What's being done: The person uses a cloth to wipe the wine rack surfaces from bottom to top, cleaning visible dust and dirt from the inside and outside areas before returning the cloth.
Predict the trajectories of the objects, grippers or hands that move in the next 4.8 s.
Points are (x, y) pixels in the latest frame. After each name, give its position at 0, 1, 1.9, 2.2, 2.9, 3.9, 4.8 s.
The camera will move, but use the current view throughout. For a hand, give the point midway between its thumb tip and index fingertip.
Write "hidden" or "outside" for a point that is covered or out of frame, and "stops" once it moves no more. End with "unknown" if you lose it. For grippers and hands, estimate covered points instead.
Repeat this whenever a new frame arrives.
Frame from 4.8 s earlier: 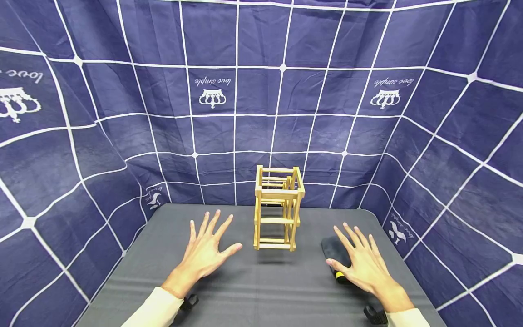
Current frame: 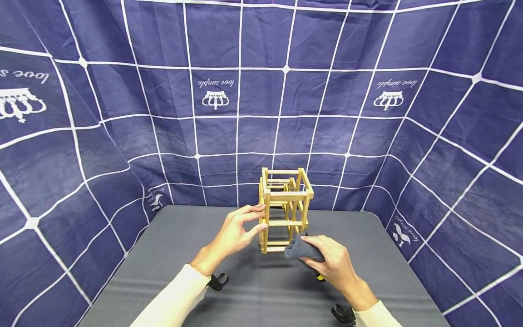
gray and yellow cloth: (304, 252) (275, 258) (284, 257) (281, 256) (277, 250) (272, 257) (275, 250)
right hand: (301, 250) (266, 255) (276, 254) (271, 252) (271, 237) (267, 244) (271, 238)

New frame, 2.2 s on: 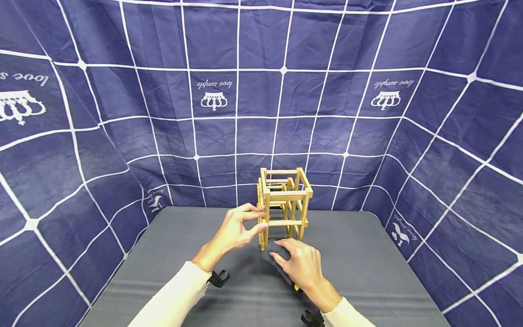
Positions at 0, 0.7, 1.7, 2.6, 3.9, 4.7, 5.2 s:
gray and yellow cloth: (280, 255) (275, 250) (271, 257) (273, 249) (305, 250) (302, 254) (305, 250)
right hand: (270, 252) (270, 237) (266, 244) (270, 238) (302, 238) (299, 243) (303, 239)

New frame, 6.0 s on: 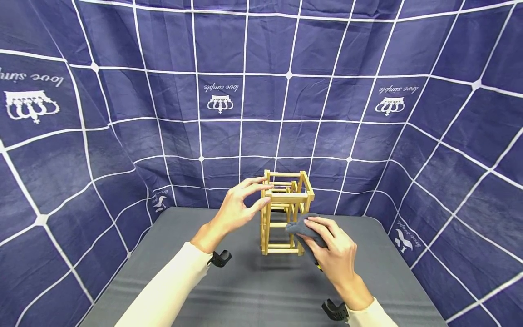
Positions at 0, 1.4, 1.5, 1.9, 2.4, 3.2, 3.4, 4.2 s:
gray and yellow cloth: (306, 233) (282, 231) (282, 232) (285, 231) (275, 224) (274, 222) (274, 221) (322, 219)
right hand: (301, 229) (276, 228) (275, 228) (279, 220) (272, 213) (272, 211) (272, 208) (325, 204)

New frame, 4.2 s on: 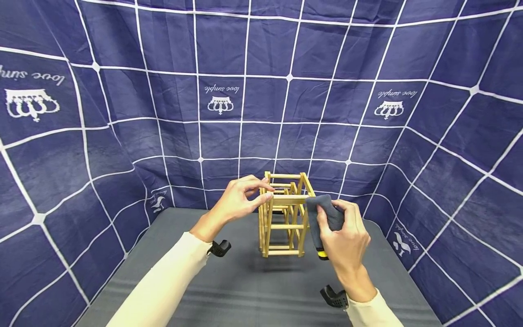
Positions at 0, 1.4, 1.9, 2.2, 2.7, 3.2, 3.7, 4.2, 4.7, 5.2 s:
gray and yellow cloth: (321, 221) (309, 221) (314, 198) (305, 197) (297, 196) (291, 197) (306, 195) (292, 196) (311, 195) (340, 205)
right hand: (324, 206) (310, 210) (309, 198) (292, 202) (280, 200) (276, 200) (291, 199) (277, 200) (303, 192) (335, 197)

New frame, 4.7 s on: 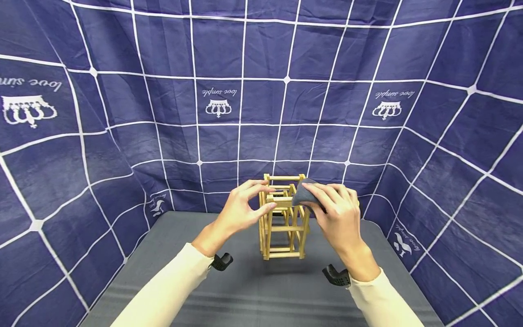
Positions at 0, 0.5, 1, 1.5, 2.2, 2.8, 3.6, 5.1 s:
wooden wine rack: (284, 216) (281, 216) (273, 217) (273, 217) (274, 219) (271, 221) stops
gray and yellow cloth: (309, 197) (338, 207) (337, 223) (328, 236) (332, 249) (333, 254) (309, 256) (260, 279)
left hand: (272, 200) (266, 199) (259, 198) (293, 203) (277, 205) (250, 201) (232, 193) (240, 193)
right hand: (301, 194) (333, 199) (333, 214) (322, 229) (326, 241) (323, 247) (302, 256) (251, 282)

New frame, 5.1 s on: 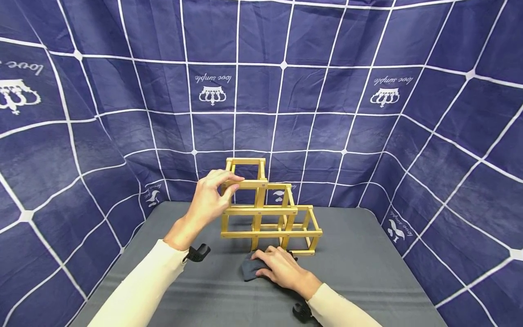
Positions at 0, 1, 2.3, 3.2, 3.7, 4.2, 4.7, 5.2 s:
gray and yellow cloth: (257, 268) (316, 260) (271, 250) (264, 250) (285, 252) (292, 250) (290, 250) (297, 251)
right hand: (249, 271) (309, 261) (263, 248) (256, 247) (280, 254) (287, 248) (287, 248) (293, 246)

